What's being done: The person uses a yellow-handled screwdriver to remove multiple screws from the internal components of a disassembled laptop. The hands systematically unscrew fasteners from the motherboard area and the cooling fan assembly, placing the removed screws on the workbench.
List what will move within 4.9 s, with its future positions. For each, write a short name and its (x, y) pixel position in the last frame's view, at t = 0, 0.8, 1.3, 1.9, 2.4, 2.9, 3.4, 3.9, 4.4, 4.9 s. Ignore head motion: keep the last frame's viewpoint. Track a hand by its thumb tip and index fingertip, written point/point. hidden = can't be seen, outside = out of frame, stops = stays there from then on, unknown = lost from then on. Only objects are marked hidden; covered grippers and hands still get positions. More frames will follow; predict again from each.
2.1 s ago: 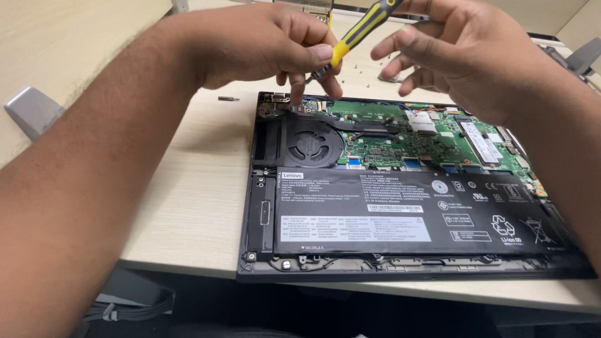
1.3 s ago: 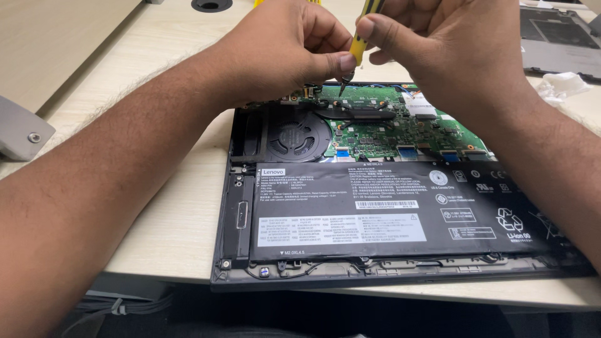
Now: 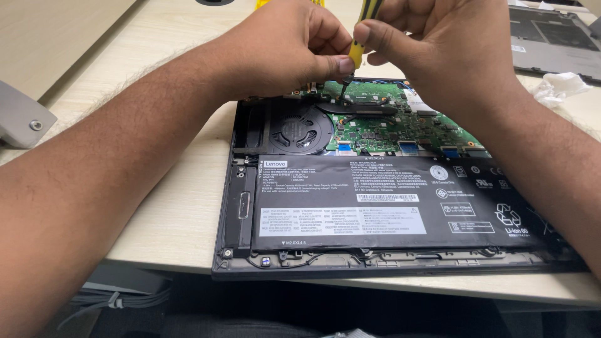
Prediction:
yellow and black screwdriver: (361, 38) (361, 29) (346, 33) (343, 24) (351, 33) (354, 32) (355, 22) (356, 26) (356, 28) (354, 31)
left hand: (352, 67)/(348, 63) (348, 69)/(344, 62) (339, 78)/(336, 74) (354, 35)/(352, 28) (367, 15)/(376, 18) (365, 21)/(370, 16) (369, 33)/(366, 16) (368, 35)/(348, 22) (366, 25)/(366, 19) (366, 21)/(369, 20)
right hand: (363, 31)/(369, 18) (358, 26)/(369, 24) outside outside outside outside outside outside stops

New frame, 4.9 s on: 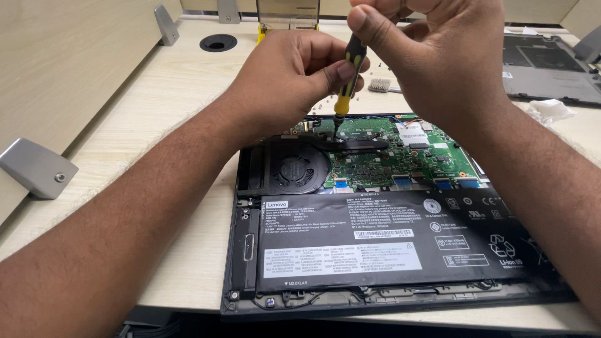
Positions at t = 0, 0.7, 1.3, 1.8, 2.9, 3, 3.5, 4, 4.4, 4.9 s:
yellow and black screwdriver: (349, 77) (349, 78) (351, 78) (349, 77) (363, 85) (364, 85) (359, 88) (363, 86) (357, 90) (350, 87)
left hand: (359, 68)/(363, 65) (361, 80)/(368, 70) (349, 71)/(349, 67) (352, 68)/(352, 62) (334, 147)/(344, 76) (334, 147)/(344, 77) (334, 148)/(346, 78) (336, 149)/(344, 80) (334, 149)/(342, 78) (353, 124)/(342, 89)
right hand: (372, 25)/(366, 23) (357, 24)/(359, 23) (362, 27)/(364, 21) (351, 39)/(362, 27) (372, 82)/(380, 18) (372, 80)/(379, 19) (369, 87)/(373, 26) (370, 78)/(374, 15) (354, 99)/(365, 29) (343, 93)/(368, 42)

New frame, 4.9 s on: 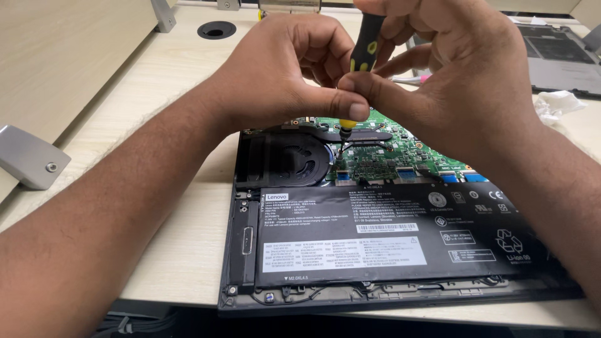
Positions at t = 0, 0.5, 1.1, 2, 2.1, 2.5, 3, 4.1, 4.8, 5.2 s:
yellow and black screwdriver: (359, 77) (359, 74) (362, 84) (364, 80) (364, 80) (364, 79) (365, 80) (368, 82) (413, 71) (441, 71)
left hand: (361, 115)/(349, 79) (367, 108)/(340, 81) (359, 106)/(376, 96) (360, 105)/(336, 86) (377, 97)/(380, 80) (384, 93)/(386, 74) (386, 92)/(388, 85) (379, 100)/(369, 94) (376, 116)/(372, 96) (387, 148)/(394, 136)
right hand: (352, 82)/(380, 28) (363, 75)/(396, 58) (383, 35)/(381, 40) (390, 29)/(395, 40) (390, 30)/(394, 41) (392, 38)/(397, 45) (389, 45)/(398, 46) (390, 58)/(406, 48) (419, 55)/(437, 43) (451, 48)/(458, 36)

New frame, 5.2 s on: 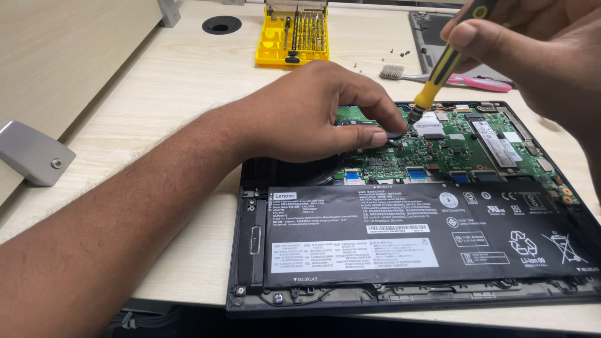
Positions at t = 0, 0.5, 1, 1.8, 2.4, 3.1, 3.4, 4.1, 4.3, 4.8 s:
yellow and black screwdriver: (446, 64) (447, 75) (447, 74) (440, 81) stops
left hand: (391, 143)/(398, 131) (378, 160)/(358, 148) (376, 160)/(356, 149) (442, 125)/(405, 98) (439, 97)/(431, 100) (473, 106)/(435, 94) (440, 86)/(435, 102) (449, 120)/(415, 105) (446, 104)/(450, 102) (443, 100)/(447, 95)
right hand: (457, 40)/(463, 28) (459, 51)/(465, 44) (453, 54)/(472, 41) (483, 28)/(479, 11) (480, 24)/(478, 22) (485, 22)/(480, 24) (487, 27)/(480, 24) (482, 27)/(475, 23) (480, 28)/(479, 20) (489, 31)/(481, 31)

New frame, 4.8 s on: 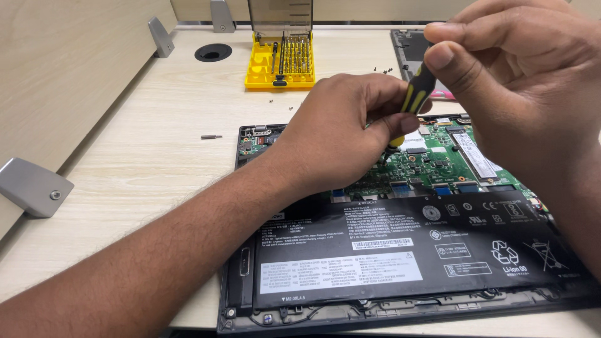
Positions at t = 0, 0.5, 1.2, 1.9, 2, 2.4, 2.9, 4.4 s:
yellow and black screwdriver: (412, 101) (411, 105) (412, 102) (413, 104) (412, 104) (409, 105) (415, 78) (400, 82)
left hand: (417, 122)/(421, 116) (417, 123)/(414, 115) (408, 110)/(412, 101) (424, 124)/(413, 115) (416, 121)/(416, 113) (412, 113)/(424, 114) (360, 127)/(361, 123) (410, 107)/(384, 99)
right hand: (450, 60)/(445, 59) (439, 57)/(439, 53) (446, 63)/(438, 57) (443, 62)/(441, 57) (446, 64)/(440, 61) (437, 68)/(442, 55) (424, 73)/(451, 39) (436, 39)/(421, 44)

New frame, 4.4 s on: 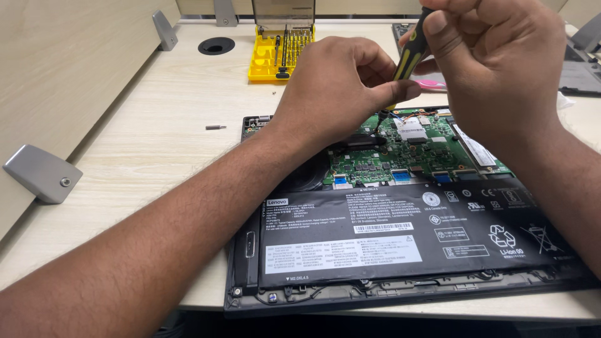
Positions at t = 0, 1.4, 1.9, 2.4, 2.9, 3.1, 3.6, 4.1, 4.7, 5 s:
left hand: (415, 94)/(388, 86) (387, 72)/(388, 76) (410, 83)/(390, 80) (407, 89)/(393, 82) (406, 89)/(392, 79) (412, 87)/(414, 66) (417, 81)/(414, 75) (406, 83)/(412, 77) (412, 84)/(396, 78) (405, 79)/(403, 81)
right hand: (442, 22)/(427, 28) (423, 27)/(416, 34) (422, 25)/(413, 29) (421, 26)/(413, 33) (421, 28)/(415, 37) (420, 23)/(415, 33) (421, 23)/(416, 35) (425, 24)/(418, 37) stops

